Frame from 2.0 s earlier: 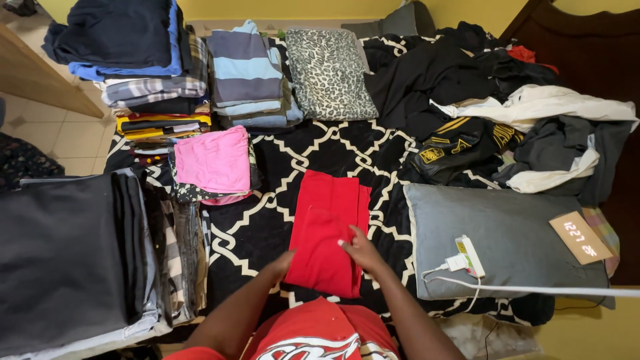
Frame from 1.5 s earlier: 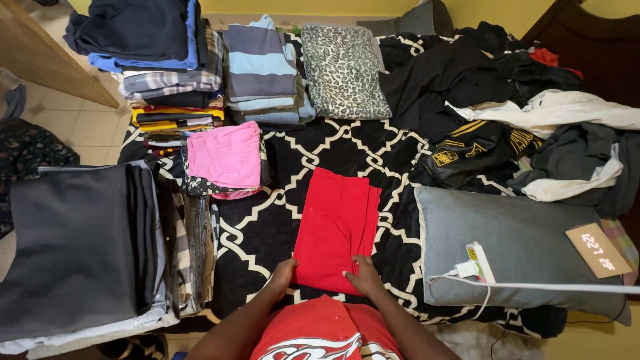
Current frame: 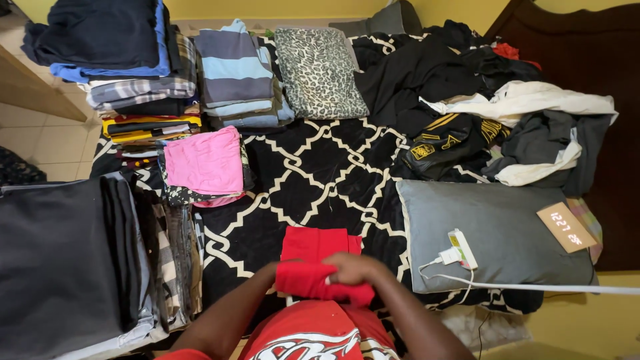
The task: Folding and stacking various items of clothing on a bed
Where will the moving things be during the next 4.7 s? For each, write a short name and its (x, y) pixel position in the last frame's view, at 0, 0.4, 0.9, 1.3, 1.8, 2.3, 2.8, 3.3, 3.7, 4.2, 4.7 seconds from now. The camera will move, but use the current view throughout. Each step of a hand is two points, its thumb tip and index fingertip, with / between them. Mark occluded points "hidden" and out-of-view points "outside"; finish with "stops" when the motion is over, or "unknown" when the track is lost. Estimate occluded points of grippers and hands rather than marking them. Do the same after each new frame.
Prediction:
red garment: (322, 266) (324, 245) (319, 250) (319, 254) (318, 268) (319, 269) (272, 233) (6, 262) (42, 271) (32, 292) (32, 292)
left hand: (313, 272)/(314, 275) (290, 245)/(294, 249) (291, 255)/(292, 259) (288, 259)/(285, 265) (290, 277)/(293, 273) (301, 268)/(307, 271) (253, 253)/(254, 241) (46, 298)/(38, 286) (56, 304)/(39, 293) outside (106, 238)/(72, 226)
right hand: (328, 280)/(318, 274) (333, 248)/(339, 226) (345, 261)/(352, 243) (341, 261)/(351, 256) (343, 280)/(341, 279) (343, 284)/(339, 282) (358, 266)/(360, 263) (349, 268)/(347, 268) (349, 268)/(347, 268) (348, 270)/(346, 270) (353, 274)/(351, 272)

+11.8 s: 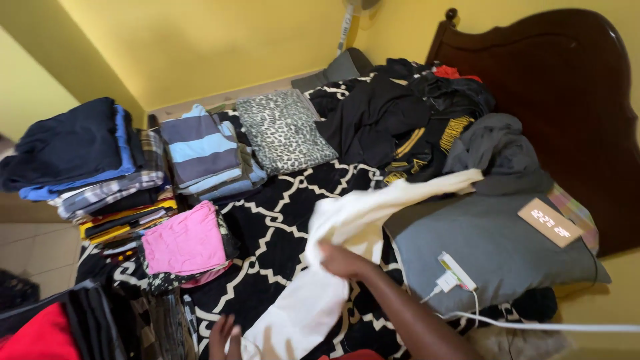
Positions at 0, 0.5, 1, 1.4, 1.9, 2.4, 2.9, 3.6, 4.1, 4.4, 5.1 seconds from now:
white pants: (330, 255) (321, 300) (331, 317) (331, 274) (305, 249) (302, 288) (308, 269) (299, 291) (292, 257) (291, 256) (265, 227)
left hand: (238, 330)/(224, 315) (286, 292)/(284, 261) (353, 296)/(362, 292) (228, 228)/(222, 230) (173, 263)/(178, 270) (151, 289)/(178, 306) (247, 240)/(252, 237) (288, 281)/(248, 217) (263, 227)/(258, 203) (274, 218)/(262, 192) (175, 232)/(158, 206)
right hand: (325, 262)/(319, 240) outside/(334, 357) outside (409, 257)/(400, 222) (428, 179)/(411, 163) (414, 221)/(404, 210) (341, 206)/(332, 195) (335, 242)/(329, 250) (351, 195)/(340, 201) (348, 194)/(354, 183) (380, 165)/(378, 165)

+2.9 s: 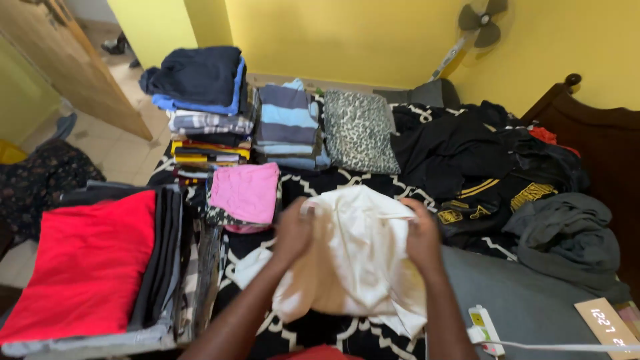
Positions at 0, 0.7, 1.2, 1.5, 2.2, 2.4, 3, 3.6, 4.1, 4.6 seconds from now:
white pants: (355, 255) (349, 267) (361, 233) (371, 228) (349, 197) (384, 230) (374, 322) (346, 246) (398, 138) (340, 256)
left hand: (312, 206)/(315, 207) (344, 254)/(329, 185) (346, 197)/(351, 175) (379, 187)/(382, 160) (310, 161)/(306, 136) (314, 247)/(315, 239) outside/(336, 351) (345, 151)/(342, 155) (376, 135)/(377, 128) (308, 328)/(305, 327)
right hand: (412, 210)/(402, 200) (398, 239)/(391, 243) (436, 202)/(425, 203) (438, 198)/(449, 191) (463, 189)/(460, 189) (499, 190)/(489, 192) (310, 298)/(288, 285) (363, 224)/(363, 206) (410, 144)/(406, 131) (326, 332)/(320, 307)

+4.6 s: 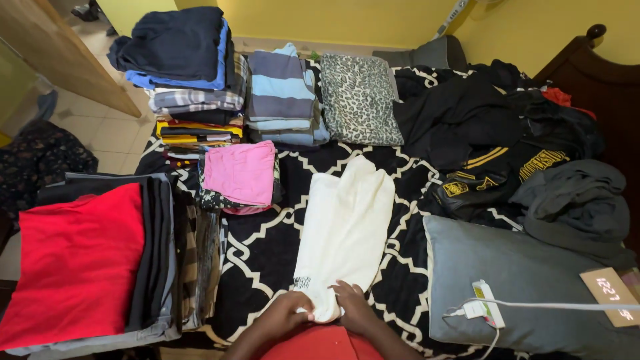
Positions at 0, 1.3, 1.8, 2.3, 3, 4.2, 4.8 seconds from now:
white pants: (343, 240) (339, 237) (342, 236) (342, 229) (340, 255) (338, 265) (336, 270)
left hand: (313, 316)/(310, 315) (353, 236)/(352, 225) (373, 204)/(374, 197) (354, 172)/(350, 158) (315, 255)/(313, 247) (320, 261)/(314, 280) (319, 315)/(321, 315)
right hand: (332, 315)/(325, 290) (330, 320)/(310, 302) unknown

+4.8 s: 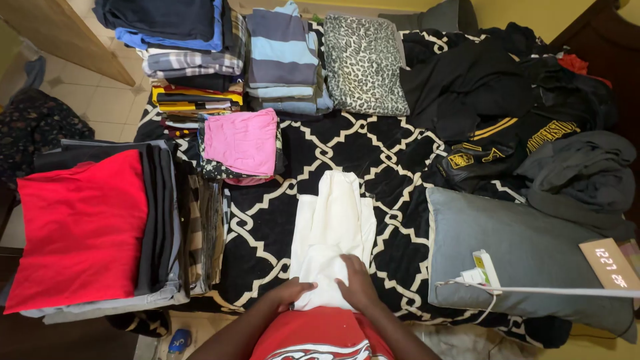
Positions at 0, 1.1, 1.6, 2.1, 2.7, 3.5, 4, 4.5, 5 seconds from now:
white pants: (334, 242) (322, 258) (330, 254) (332, 254) (328, 257) stops
left hand: (318, 284)/(319, 284) (315, 270)/(321, 275) (316, 253)/(310, 249) (317, 283)/(324, 271) (318, 284)/(328, 273) (331, 267)/(324, 254) (309, 244)/(301, 247) (302, 245)/(279, 238) (308, 250)/(312, 248)
right hand: (336, 279)/(341, 256) (332, 247)/(326, 230) (340, 218)/(346, 207) (340, 217)/(340, 199) (335, 260)/(327, 266) (317, 240)/(324, 245) (345, 243)/(358, 233) (344, 246)/(364, 235) (348, 251)/(347, 251)

